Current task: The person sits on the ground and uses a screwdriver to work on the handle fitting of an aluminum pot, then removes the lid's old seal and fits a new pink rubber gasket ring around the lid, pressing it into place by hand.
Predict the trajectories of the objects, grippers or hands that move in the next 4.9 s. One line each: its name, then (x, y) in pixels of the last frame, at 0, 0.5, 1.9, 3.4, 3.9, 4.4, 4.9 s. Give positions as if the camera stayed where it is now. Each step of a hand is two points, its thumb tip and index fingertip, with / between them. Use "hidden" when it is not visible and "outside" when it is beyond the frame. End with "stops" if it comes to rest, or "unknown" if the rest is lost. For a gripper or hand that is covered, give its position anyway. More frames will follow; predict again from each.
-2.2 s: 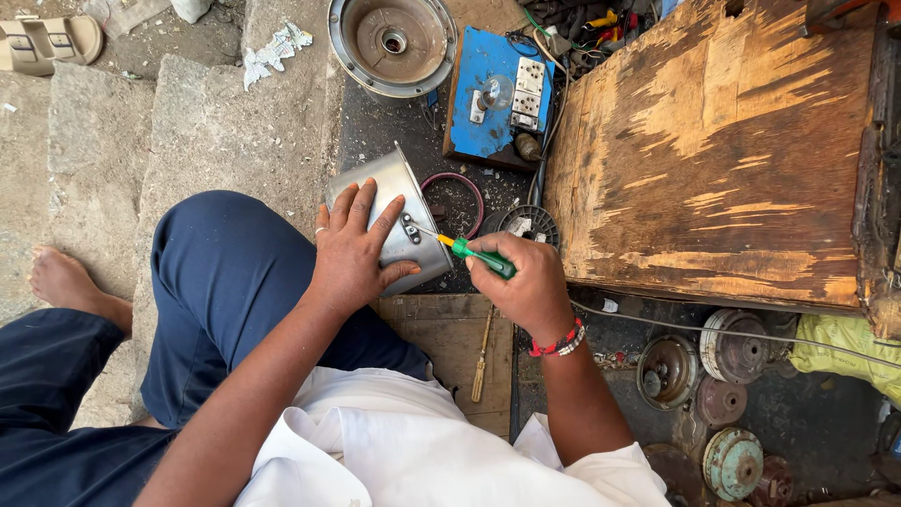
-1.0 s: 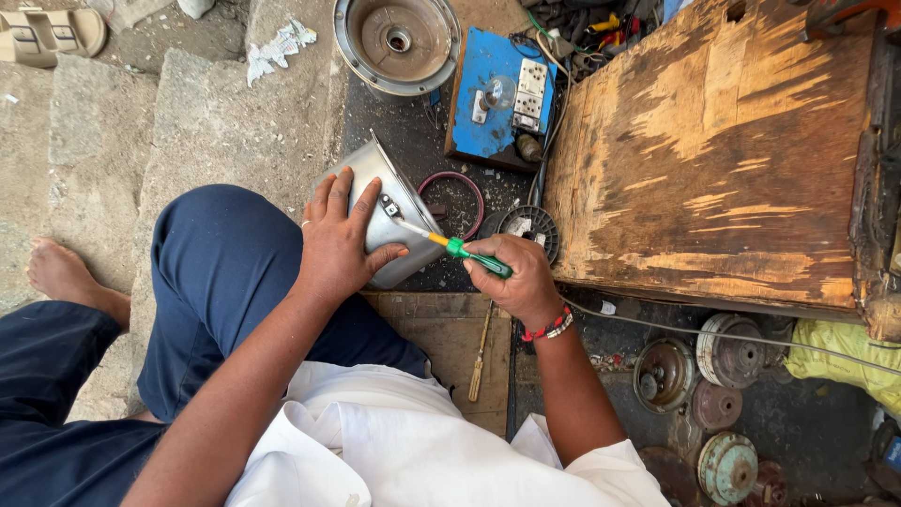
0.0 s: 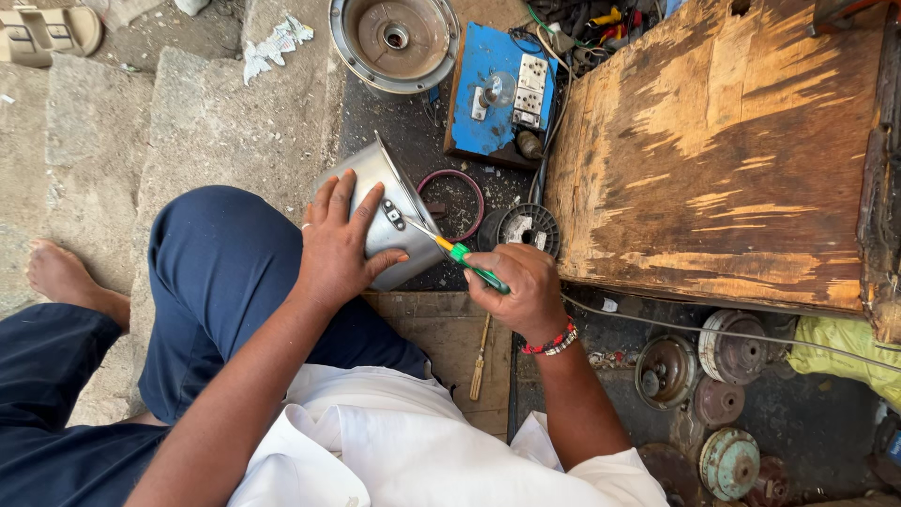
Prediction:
aluminum pressure cooker pot: (380, 215) (382, 217) (383, 214) (382, 199) (400, 214) (403, 218) (448, 229)
green-handled screwdriver: (460, 253) (456, 253) (471, 237) (455, 183) (569, 133) (589, 123) (526, 184)
left hand: (406, 262)/(379, 187) (406, 262)/(381, 189) (409, 257)/(382, 182) (395, 242)/(347, 164) (370, 306)/(298, 215) (380, 314)/(301, 220) (357, 269)/(340, 215)
right hand: (466, 270)/(472, 259) (465, 274)/(469, 263) (489, 252)/(486, 239) (434, 203)/(447, 196) (518, 189)/(550, 151) (536, 184)/(564, 138) (501, 217)/(515, 200)

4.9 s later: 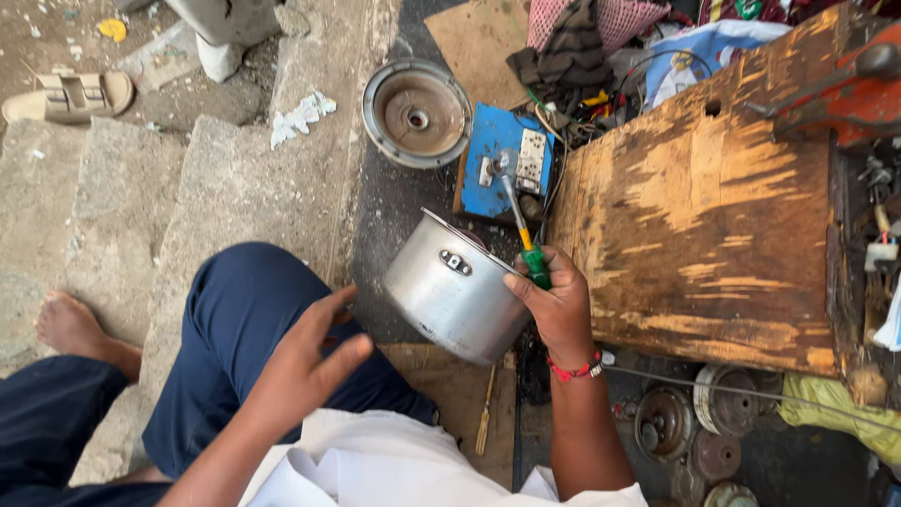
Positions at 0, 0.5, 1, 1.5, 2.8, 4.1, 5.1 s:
aluminum pressure cooker pot: (458, 289) (439, 311) (419, 273) (377, 224) (160, 123) (253, 168) (253, 168)
green-handled screwdriver: (529, 249) (466, 350) (507, 401) (543, 404) (547, 376) stops
pink ring: (462, 260) (462, 260) (462, 260) (462, 260) (462, 260) (460, 244) (402, 241)
left hand: (377, 329)/(359, 276) (380, 292)/(381, 305) (359, 298)/(364, 288) (340, 273)/(324, 243) (158, 201)/(123, 176) (236, 199)/(202, 173) (362, 245)/(370, 243)
right hand: (507, 279)/(520, 263) (460, 329)/(466, 307) (471, 340)/(472, 324) (528, 406)/(539, 401) (529, 377)/(536, 377) (458, 284)/(465, 279) (402, 238)/(402, 220)

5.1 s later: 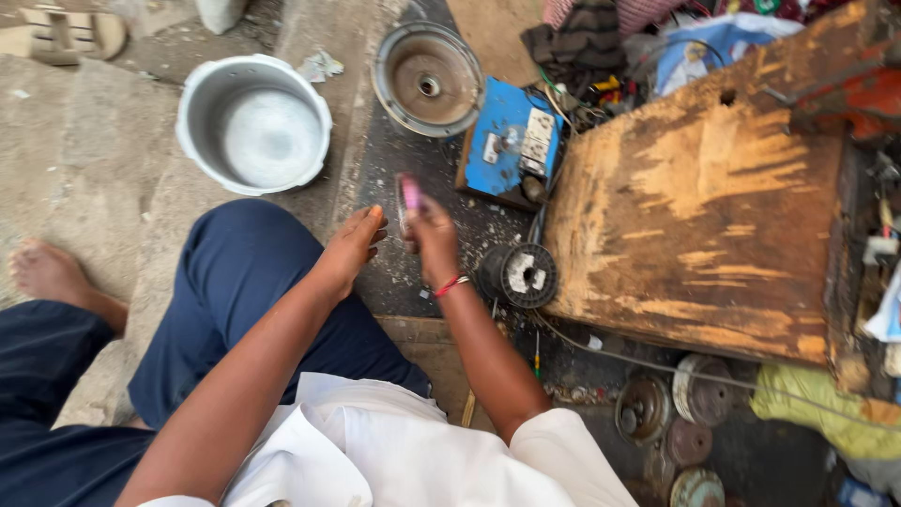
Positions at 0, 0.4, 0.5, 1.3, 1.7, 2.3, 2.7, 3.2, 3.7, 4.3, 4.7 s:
pink ring: (408, 208) (388, 238) (386, 236) (388, 238) (388, 238) (392, 241) (389, 249) (388, 255) (389, 252) (389, 257) (385, 262)
small brown sandpaper piece: (441, 242) (441, 242) (437, 242) (393, 206) (388, 216) (398, 205) (396, 213) (391, 221) (399, 211) (391, 218) hidden
left hand: (364, 213)/(371, 213) (371, 226)/(380, 223) (371, 227)/(380, 223) (373, 229)/(382, 223) (375, 229)/(384, 222) (376, 230)/(384, 223) (374, 229)/(384, 225) (373, 231)/(384, 231) (362, 220)/(381, 236) stops
right hand: (403, 209)/(405, 192) (439, 251)/(441, 233) (442, 247)/(443, 232) (396, 205)/(390, 195) (383, 225)/(390, 207) (396, 209)/(397, 199) (399, 217)/(397, 207) (393, 223)/(391, 216) (395, 224)/(390, 217) (393, 226)/(388, 218) (391, 230)/(382, 226)

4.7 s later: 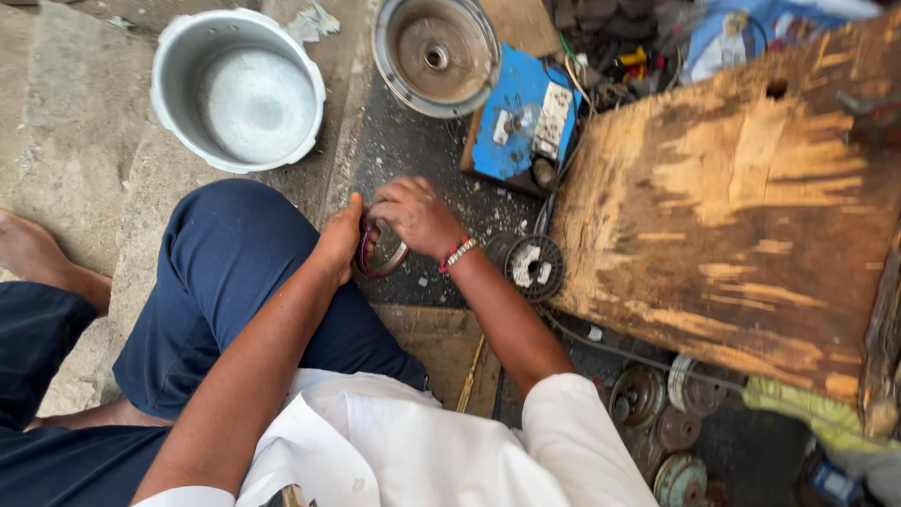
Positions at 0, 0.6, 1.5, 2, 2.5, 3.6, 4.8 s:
pink ring: (383, 242) (384, 242) (451, 218) (490, 221) (444, 244) (424, 248) (443, 259)
small brown sandpaper piece: hidden hidden (519, 208) (577, 226) (468, 223) (461, 206) (506, 185)
left hand: (357, 194)/(379, 215) (355, 194)/(382, 213) (395, 213)/(426, 216) (432, 241)/(475, 233) (398, 238)/(430, 237) (375, 241)/(408, 250) (383, 252)/(421, 261)
right hand: (390, 211)/(380, 207) (385, 217)/(379, 213) (511, 211)/(515, 203) (566, 230)/(574, 221) (462, 231)/(469, 223) (462, 214)/(451, 206) (506, 183)/(502, 178)

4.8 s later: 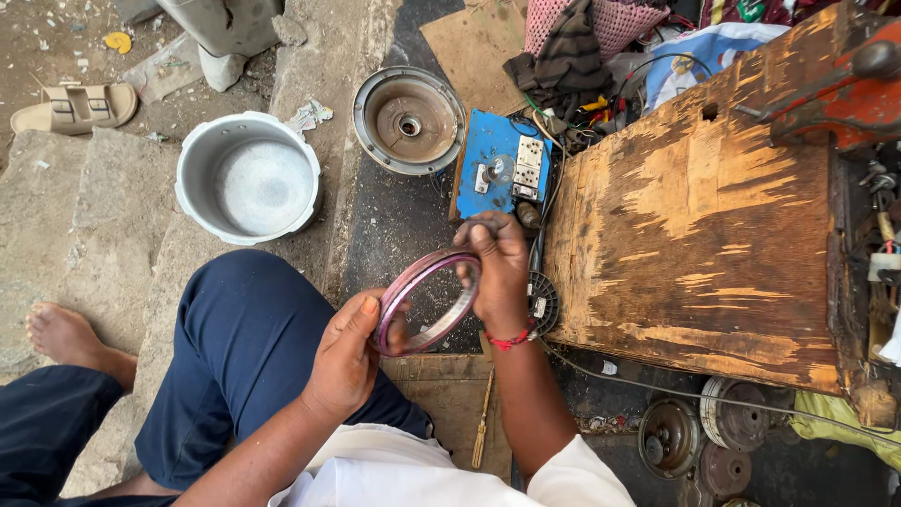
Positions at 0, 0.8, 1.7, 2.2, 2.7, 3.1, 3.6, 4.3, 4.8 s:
pink ring: (428, 301) (430, 306) (401, 304) (397, 307) (393, 306) (396, 308) (400, 310) (412, 310) (454, 326)
small brown sandpaper piece: (480, 228) (449, 230) (410, 278) (403, 284) (420, 265) (412, 276) (439, 266) (466, 259) (479, 247)
left hand: (368, 299)/(406, 305) (391, 294)/(425, 302) (370, 294)/(400, 292) (365, 294)/(397, 295) (357, 293)/(389, 295) (357, 295)/(388, 297) (354, 298)/(384, 302) (363, 295)/(396, 301) (405, 316)/(441, 329)
right hand: (479, 226)/(476, 222) (448, 231)/(444, 223) (409, 287)/(401, 284) (420, 276)/(409, 275) (420, 268)/(415, 262) (420, 271)/(418, 266) (435, 268)/(431, 262) (466, 261)/(464, 255) (475, 254)/(472, 244)

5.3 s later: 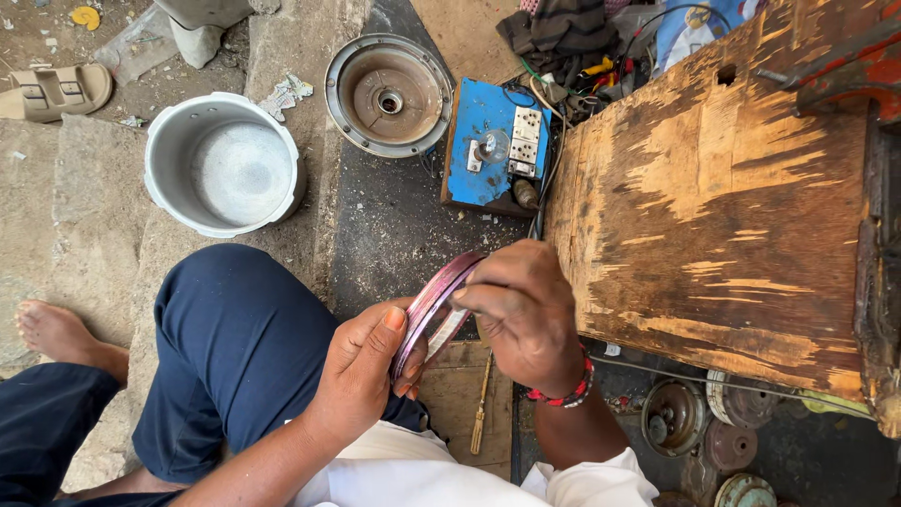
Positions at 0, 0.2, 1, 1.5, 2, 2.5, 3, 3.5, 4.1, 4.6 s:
pink ring: (438, 313) (432, 312) (411, 313) (402, 309) (419, 310) (448, 339) (413, 327) (408, 325) (408, 315) (411, 314)
small brown sandpaper piece: (458, 297) (437, 312) (430, 282) (449, 256) (483, 244) (489, 276) (440, 294) (435, 290) (438, 264) hidden
left hand: (391, 315)/(435, 315) (391, 312)/(432, 307) (364, 304)/(404, 314) (356, 302)/(397, 314) (353, 307)/(395, 321) (390, 346)/(432, 342) (370, 315)/(410, 321) (367, 314)/(405, 318) (367, 304)/(402, 306) (368, 297)/(404, 302)
right hand: (459, 304)/(461, 294) (451, 308)/(440, 305) (455, 279)/(443, 274) (457, 265)/(444, 257) (479, 246)/(476, 239) (475, 284)/(472, 276) (440, 297)/(441, 288) (439, 290)/(428, 288) (439, 280)/(422, 276) (432, 296)/(408, 296)

